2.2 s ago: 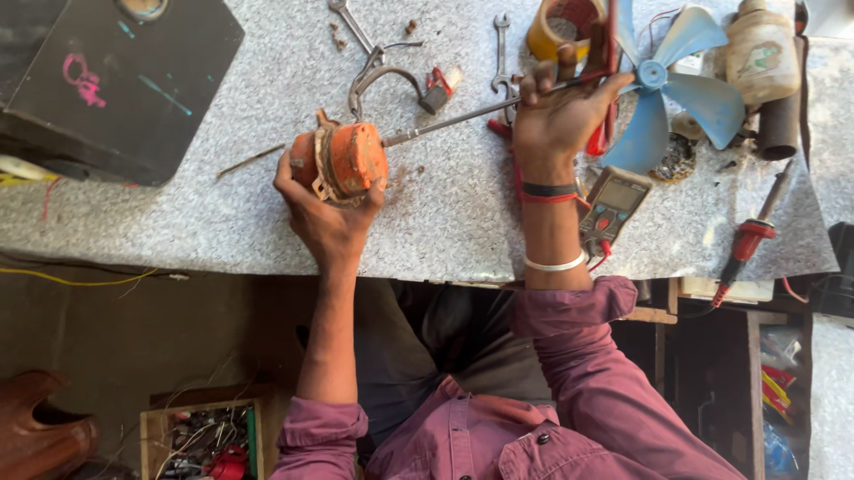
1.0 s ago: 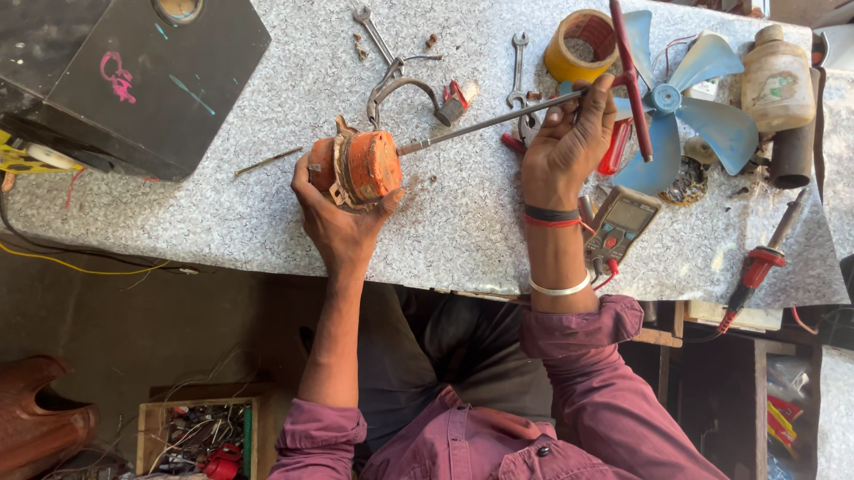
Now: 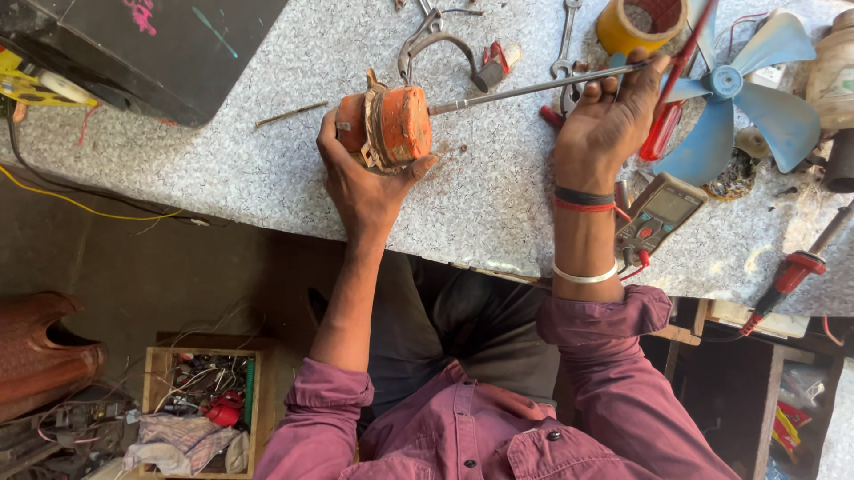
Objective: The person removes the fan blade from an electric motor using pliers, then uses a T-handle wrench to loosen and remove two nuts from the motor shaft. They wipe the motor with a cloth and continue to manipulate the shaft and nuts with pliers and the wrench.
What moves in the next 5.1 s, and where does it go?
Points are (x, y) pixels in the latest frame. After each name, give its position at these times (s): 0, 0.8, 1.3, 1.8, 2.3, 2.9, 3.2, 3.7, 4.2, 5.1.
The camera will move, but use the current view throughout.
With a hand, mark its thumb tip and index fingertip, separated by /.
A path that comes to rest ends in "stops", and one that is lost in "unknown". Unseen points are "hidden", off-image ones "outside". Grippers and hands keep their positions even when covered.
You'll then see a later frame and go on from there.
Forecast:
red T-handle wrench: (574, 81) (560, 82) (567, 82) (571, 78) (573, 82) (644, 74) (664, 92) (578, 161) (587, 115) (587, 115)
left hand: (432, 164)/(340, 114) (396, 166)/(311, 92) (392, 167)/(314, 87) (394, 164)/(342, 94) (395, 164)/(346, 98) stops
right hand: (672, 67)/(650, 53) (668, 68)/(646, 51) (664, 69)/(662, 40) (660, 70)/(650, 44) (663, 67)/(643, 45) (725, 73)/(757, 45) (769, 76)/(813, 56) (607, 48)/(624, 48) (437, 104)/(440, 107) (438, 104)/(437, 115)

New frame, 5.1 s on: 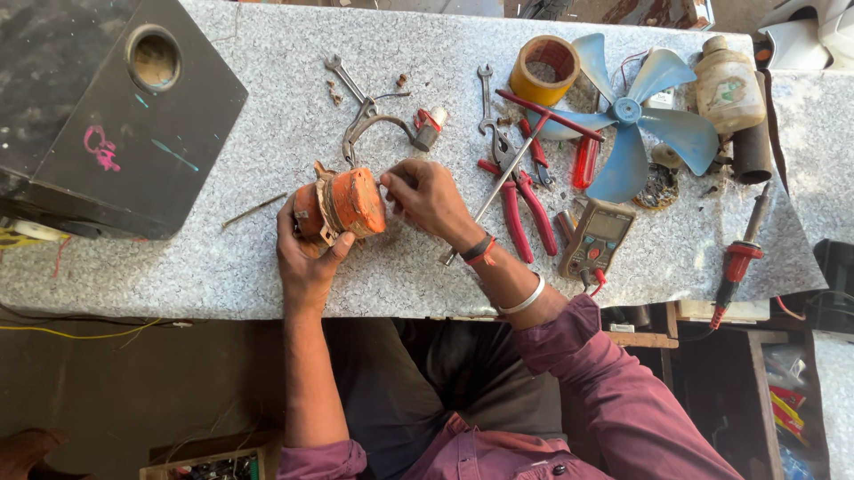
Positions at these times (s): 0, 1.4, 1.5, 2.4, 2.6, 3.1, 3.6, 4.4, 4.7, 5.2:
red T-handle wrench: (514, 163) (514, 163) (514, 163) (514, 163) (514, 163) (514, 163) (519, 181) (518, 151) stops
large red-handled pliers: (515, 187) (515, 187) (515, 187) (515, 187) (515, 187) (510, 202) (513, 129) (435, 215) (426, 215) (425, 222)
right hand: (385, 176)/(387, 184) (390, 188)/(388, 185) (391, 186)/(390, 180) (414, 191)/(415, 184) (442, 146)/(453, 145) (489, 152)/(506, 147) (549, 62)/(549, 69) (414, 183)/(395, 151) (402, 181)/(405, 141) (406, 188)/(407, 156)

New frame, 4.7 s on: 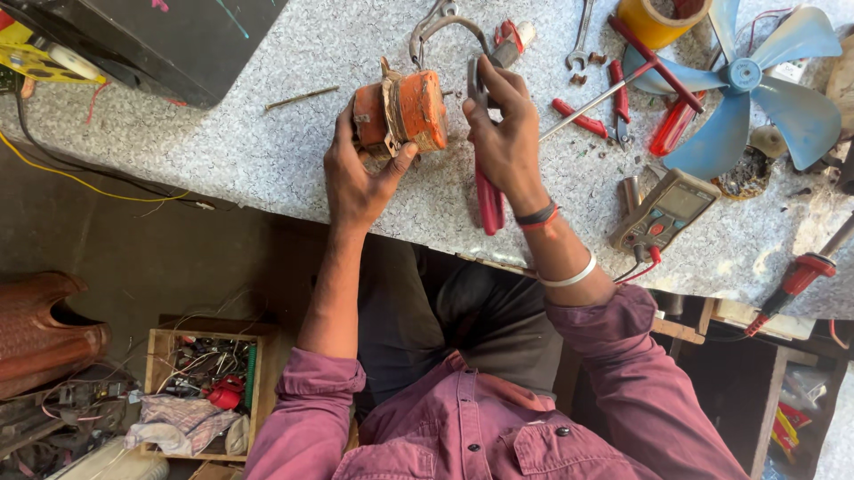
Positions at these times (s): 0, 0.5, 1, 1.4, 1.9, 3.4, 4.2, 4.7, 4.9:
orange electric motor: (399, 112) (398, 113) (399, 114) (405, 113) (436, 112) (439, 112) (438, 117) (413, 115) (401, 115)
large red-handled pliers: (486, 147) (479, 155) (481, 165) (562, 127) (567, 134) (567, 134) (567, 134) (580, 141) (576, 139)
long thin bolt: hidden hidden hidden hidden (397, 106) (309, 102) (344, 98) stops
left hand: (412, 146)/(362, 95) (412, 146)/(364, 96) (411, 149)/(363, 98) (420, 151)/(360, 91) (354, 139)/(323, 93) (283, 111)/(282, 102) (423, 139)/(398, 117) (368, 138)/(370, 135) (350, 141)/(355, 129)
right hand: (468, 102)/(482, 56) (469, 111)/(478, 75) (455, 122)/(457, 81) (521, 89)/(529, 54) (425, 152)/(454, 69) (426, 152)/(455, 70) (459, 107)/(487, 48) (523, 120)/(551, 78) (535, 110)/(543, 75)

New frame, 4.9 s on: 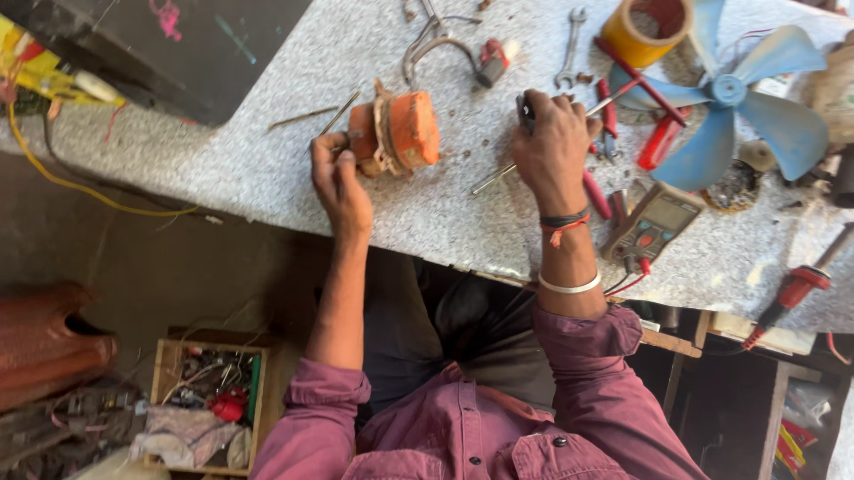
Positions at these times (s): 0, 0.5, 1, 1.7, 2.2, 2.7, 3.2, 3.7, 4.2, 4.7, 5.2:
red T-handle wrench: (592, 111) (592, 111) (570, 127) (575, 128) (604, 100) (598, 93) (594, 108) (589, 107) stops
large red-handled pliers: (560, 153) (541, 152) (494, 190) stops
left hand: (344, 156)/(349, 145) (369, 149)/(350, 132) (366, 147)/(347, 133) (365, 149)/(346, 135) (364, 148)/(346, 135) (375, 145)/(355, 154) (383, 149)/(358, 171) stops
right hand: (522, 126)/(529, 94) (490, 118)/(496, 92) (593, 101)/(665, 65) (589, 95)/(659, 67) (693, 24)/(701, 2) (734, 72)/(735, 42) (738, 72)/(694, 75) (721, 78)/(692, 57) (677, 69)/(723, 53) (712, 91)/(669, 78) (712, 63)/(697, 53)

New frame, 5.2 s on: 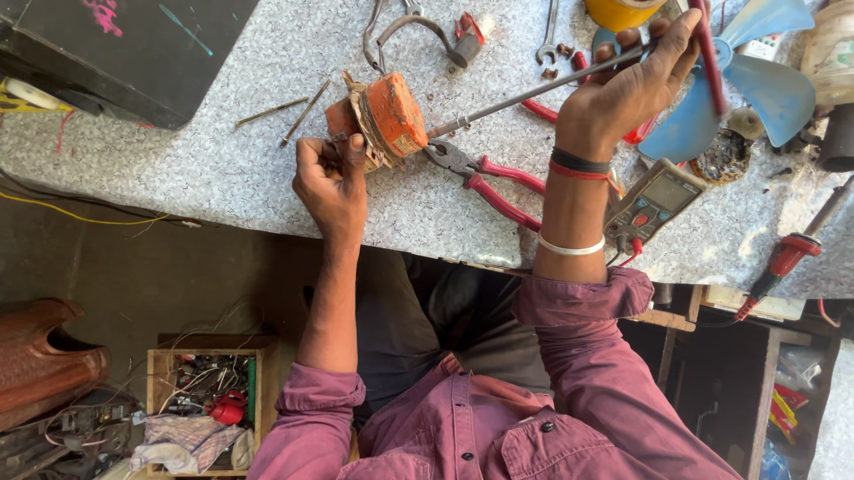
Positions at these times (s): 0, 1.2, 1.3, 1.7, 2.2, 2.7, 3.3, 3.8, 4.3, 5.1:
red T-handle wrench: (574, 77) (556, 76) (557, 80) (557, 79) (570, 75) (554, 82) (564, 78) stops
right hand: (703, 26)/(686, 16) outside (649, 9)/outside outside (717, 13)/(675, 18) (658, 23)/(632, 13) (676, 43)/(659, 9) (660, 39)/(643, 16) (650, 32)/(625, 27) (649, 50)/(639, 29)

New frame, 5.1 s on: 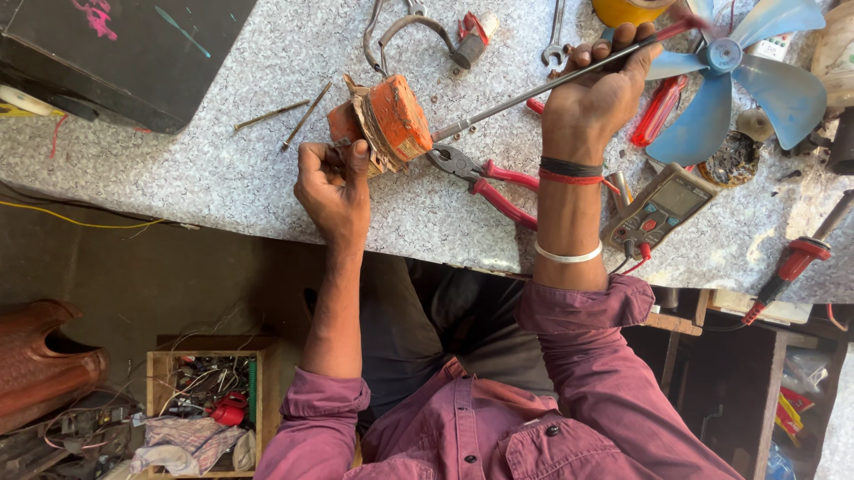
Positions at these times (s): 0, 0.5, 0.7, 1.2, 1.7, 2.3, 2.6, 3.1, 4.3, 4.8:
orange electric motor: (382, 124) (382, 124) (381, 123) (381, 125) (382, 124) (381, 125) (381, 126) (381, 128) (379, 126) (364, 119)
red T-handle wrench: (567, 77) (568, 77) (568, 75) (565, 79) (567, 74) (571, 81) (591, 77) (583, 94) (582, 57) (582, 57)
left hand: (364, 149)/(341, 169) (365, 150)/(342, 170) (364, 149)/(341, 171) (363, 147)/(340, 171) (366, 149)/(341, 171) (365, 150)/(342, 172) (367, 150)/(341, 171) (365, 148)/(342, 171) (363, 149)/(342, 170) (331, 139)/(323, 155)
right hand: (660, 51)/(649, 29) (659, 41)/(636, 37) (662, 42)/(647, 23) (659, 49)/(634, 39) (659, 42)/(638, 24) (670, 42)/(667, 10) (676, 10)/outside (619, 20)/(699, 13) (431, 125)/(444, 140) (427, 131)/(416, 122)

